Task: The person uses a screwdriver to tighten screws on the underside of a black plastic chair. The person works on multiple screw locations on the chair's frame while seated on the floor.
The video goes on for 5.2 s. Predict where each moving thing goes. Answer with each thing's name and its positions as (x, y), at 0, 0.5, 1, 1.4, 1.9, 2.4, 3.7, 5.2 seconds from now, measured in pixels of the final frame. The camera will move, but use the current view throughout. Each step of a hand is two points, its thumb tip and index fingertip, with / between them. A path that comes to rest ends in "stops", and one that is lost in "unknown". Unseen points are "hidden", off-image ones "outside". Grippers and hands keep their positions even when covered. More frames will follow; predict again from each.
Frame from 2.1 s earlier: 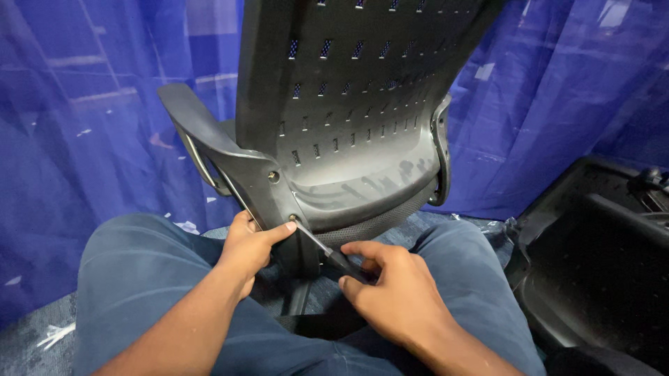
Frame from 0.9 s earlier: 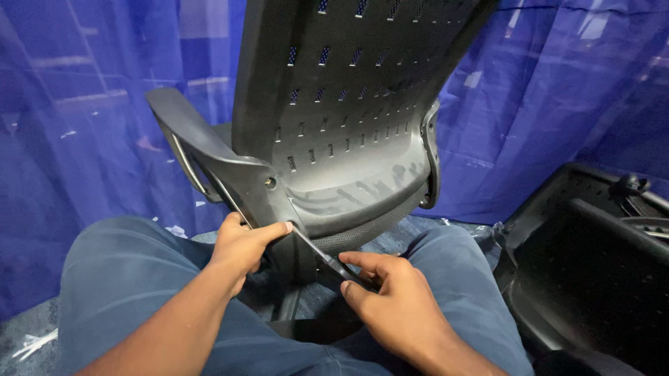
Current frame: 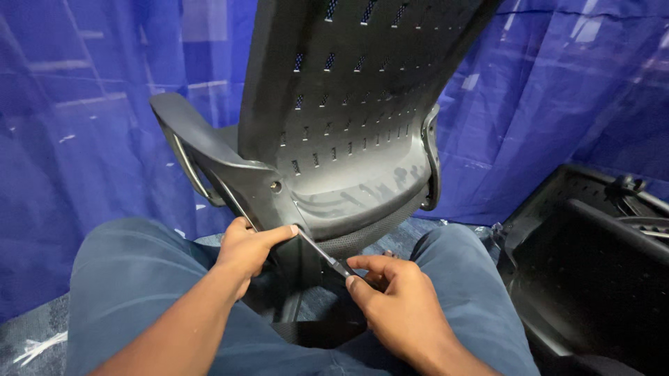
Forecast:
left hand: (294, 228)/(270, 227) (293, 225)/(280, 220) (261, 232)/(266, 233) (305, 239)/(319, 258) (319, 248)/(324, 256) (317, 248)/(325, 253) (319, 244)/(321, 253) (280, 256)/(298, 204)
right hand: (349, 278)/(353, 262) (346, 278)/(344, 266) (351, 287)/(340, 257) (346, 288)/(339, 257) (336, 286)/(347, 239) (338, 288)/(350, 253) (351, 307)/(342, 259) (364, 302)/(364, 263)

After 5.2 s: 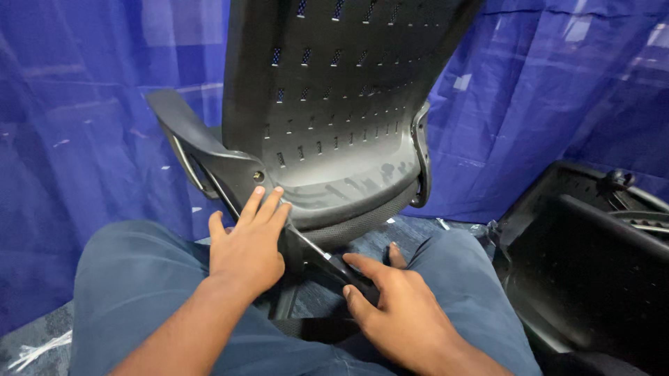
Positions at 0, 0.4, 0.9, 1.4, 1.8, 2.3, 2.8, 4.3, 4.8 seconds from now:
black-handled screwdriver: (334, 263) (393, 267) (494, 236) (509, 246) (529, 209) (507, 191) (508, 200) (478, 219) (478, 219)
black office chair with armrests: (319, 141) (348, 138) (348, 135) (377, 136) stops
left hand: (269, 253)/(285, 202) (267, 263)/(278, 202) (293, 223)/(278, 176) (515, 264)/(508, 281) (528, 231)/(531, 230) (506, 215)/(503, 202) (434, 207)/(425, 210) (484, 228)/(491, 241) (484, 227)/(490, 239)
right hand: (348, 292)/(348, 255) (412, 297)/(410, 263) (505, 253)/(490, 256) (529, 255)/(506, 259) (542, 221)/(514, 220) (517, 205)/(500, 190) (517, 217)/(518, 203) (486, 243)/(482, 224) (486, 242)/(482, 223)

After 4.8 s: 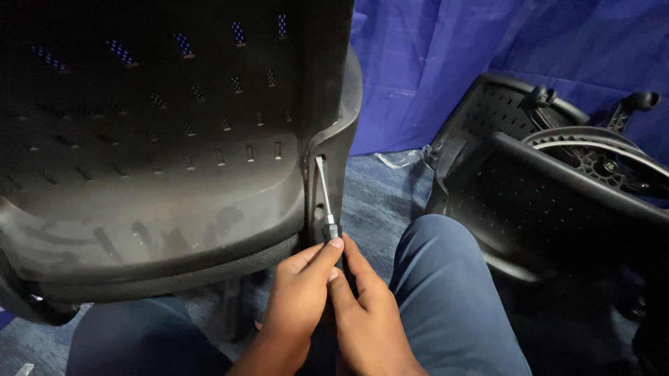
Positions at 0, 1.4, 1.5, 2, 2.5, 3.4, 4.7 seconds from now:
black-handled screwdriver: (332, 232) (329, 225) (336, 241) (341, 223) (343, 244) (339, 226) (329, 254)
left hand: (337, 243)/(350, 251) (330, 232)/(344, 251) (333, 234)/(341, 260) (340, 227)/(357, 247) (339, 226)/(345, 257) (330, 226)/(350, 246) (335, 227)/(314, 265)
right hand: (332, 271)/(340, 233) (322, 256)/(331, 219) (356, 244)/(334, 234) (348, 230)/(352, 204) (354, 232)/(336, 267) (340, 235)/(346, 220) (336, 241)/(313, 276)

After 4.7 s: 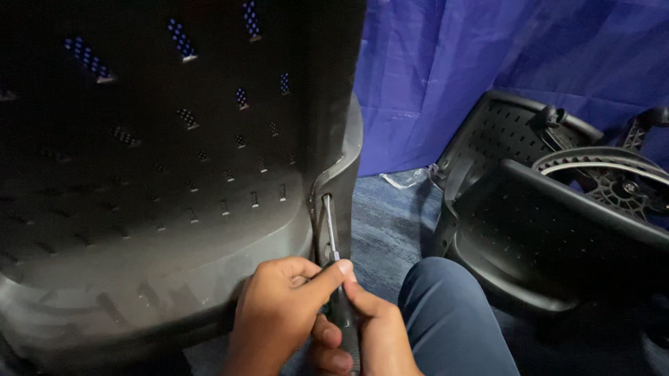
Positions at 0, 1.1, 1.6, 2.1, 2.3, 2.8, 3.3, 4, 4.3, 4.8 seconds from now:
black-handled screwdriver: (340, 287) (338, 279) (337, 265) (339, 269) (339, 268) (339, 276) (335, 280) (343, 272) (337, 274) (345, 265)
left hand: (345, 261)/(326, 300) (332, 251)/(325, 288) (323, 257)/(330, 290) (334, 257)/(345, 277) (334, 257)/(345, 281) (336, 252)/(342, 271) (337, 248)/(339, 266) (329, 247)/(334, 269) (327, 248)/(328, 274) (333, 260)/(343, 268)
right hand: (346, 272)/(325, 312) (349, 259)/(327, 287) (333, 268)/(324, 297) (334, 266)/(327, 298) (345, 267)/(325, 295) (347, 268)/(328, 291) (341, 261)/(335, 321) (347, 251)/(330, 289) (340, 257)/(326, 286) (342, 265)/(332, 293)

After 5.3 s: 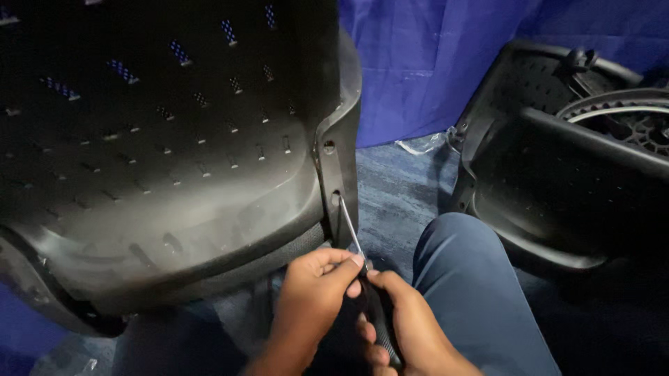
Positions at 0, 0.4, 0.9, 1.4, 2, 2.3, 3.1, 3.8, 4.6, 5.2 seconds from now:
black-handled screwdriver: (367, 277) (374, 284) (372, 310) (371, 281) (383, 267) (384, 283) (384, 290) (402, 299) (402, 291) (400, 292)
black office chair with armrests: (190, 162) (190, 162) (190, 162) (190, 162) (190, 162) (190, 162) (215, 192) (214, 204) (223, 223) (223, 223)
left hand: (359, 260)/(362, 267) (371, 287)/(366, 267) (374, 324)/(352, 276) (380, 322)/(359, 274) (377, 328)/(377, 293) (281, 257)/(287, 243) (261, 265)/(268, 249) (301, 266)/(301, 252) (400, 279)/(409, 287) (395, 277)/(408, 280)
right hand: (376, 276)/(361, 300) (376, 284)/(364, 312) (369, 297)/(353, 325) (370, 258)/(357, 281) (384, 256)/(377, 279) (388, 272)/(380, 293) (390, 280)/(380, 302) (407, 288)/(398, 313) (404, 280)/(397, 303) (397, 279)/(394, 306)

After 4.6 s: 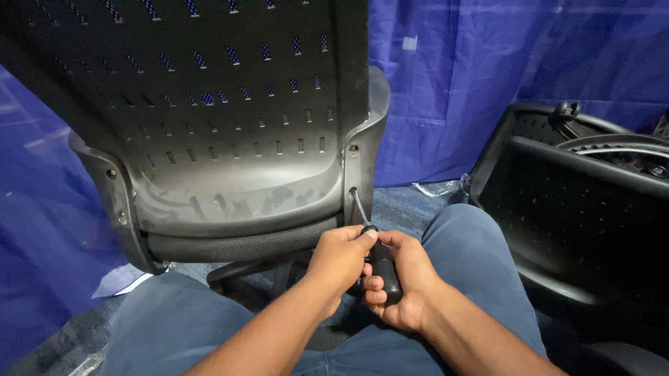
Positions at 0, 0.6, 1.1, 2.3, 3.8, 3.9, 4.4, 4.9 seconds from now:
black-handled screwdriver: (375, 244) (373, 245) (370, 241) (363, 243) (365, 235) (363, 235) (369, 233) (375, 232)
left hand: (373, 232)/(382, 244) (370, 230)/(381, 238) (359, 233)/(367, 222) (362, 234)/(359, 254) (361, 225)/(368, 240) (356, 224)/(371, 237) (365, 222)/(370, 239) (368, 221)/(369, 240)
right hand: (378, 236)/(369, 253) (372, 234)/(366, 254) (372, 228)/(361, 244) (359, 255)/(367, 235) (360, 244)/(386, 236) (371, 238)/(379, 239) (366, 242)/(381, 243) (366, 275)/(368, 230)

